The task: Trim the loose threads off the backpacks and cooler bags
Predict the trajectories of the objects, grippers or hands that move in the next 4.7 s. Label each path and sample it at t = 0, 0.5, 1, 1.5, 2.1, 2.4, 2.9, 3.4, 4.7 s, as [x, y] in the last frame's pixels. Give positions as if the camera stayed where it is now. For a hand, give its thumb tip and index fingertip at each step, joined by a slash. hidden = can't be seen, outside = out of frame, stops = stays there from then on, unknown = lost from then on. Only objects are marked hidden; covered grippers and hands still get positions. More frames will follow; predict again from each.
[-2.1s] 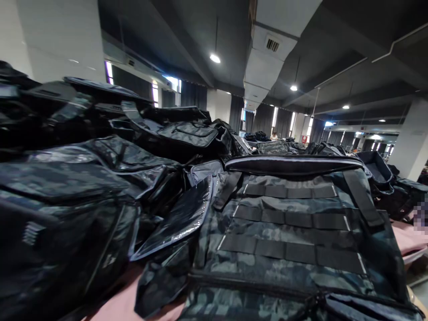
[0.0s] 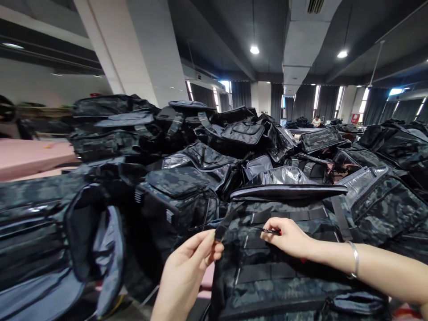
red-handled thread snips: [272, 232] [252, 223] [268, 228] [270, 226] [268, 229] [270, 227] [270, 227] [261, 233] [273, 234]
camouflage backpack with webbing rows: [291, 266] [292, 260] [295, 260] [297, 260] [298, 262] [298, 262] [299, 264] [298, 268] [302, 266]
left hand: [217, 235]/[217, 235] [240, 240]/[238, 237] [239, 237]/[239, 235] [234, 239]/[230, 235] [238, 239]/[238, 236] [239, 239]/[239, 237] [236, 239]/[236, 241] [237, 239]/[235, 244] [254, 255]/[252, 254]
right hand: [262, 237]/[263, 240] [234, 230]/[234, 227] [247, 226]/[253, 232] [258, 229]/[255, 227] [257, 232]/[254, 230] [259, 229]/[256, 231] [258, 230]/[256, 226] [256, 237]/[255, 236] [254, 233]/[264, 238]

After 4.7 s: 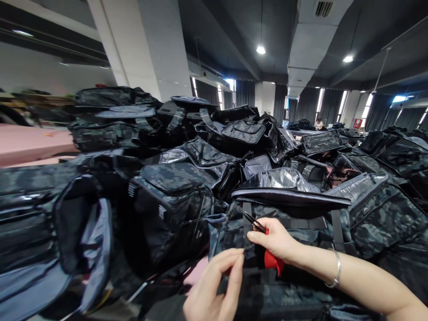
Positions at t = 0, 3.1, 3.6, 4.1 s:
red-handled thread snips: [265, 239] [384, 256] [380, 253] [363, 269]
camouflage backpack with webbing rows: [293, 276] [289, 232] [288, 231] [279, 229]
right hand: [245, 237]/[256, 242] [366, 223]/[356, 236] [354, 244]/[350, 241] [345, 250]/[338, 252]

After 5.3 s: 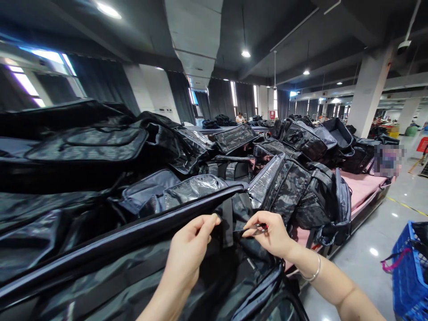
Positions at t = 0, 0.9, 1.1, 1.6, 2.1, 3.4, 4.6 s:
red-handled thread snips: [258, 229] [257, 251] [260, 246] [265, 230] [259, 230] [267, 223] [297, 245]
camouflage backpack with webbing rows: [154, 269] [150, 279] [149, 281] [151, 283] [149, 285] [159, 276] [155, 299]
left hand: [221, 215]/[220, 224] [230, 243]/[229, 253] [230, 246]/[228, 258] [231, 247]/[230, 256] [232, 246]/[230, 256] [237, 234]/[237, 228] [232, 309]/[231, 309]
right hand: [246, 231]/[244, 233] [250, 239]/[247, 248] [246, 244]/[246, 243] [263, 234]/[264, 233] [255, 235]/[260, 233] [250, 223]/[256, 223] [279, 236]/[282, 237]

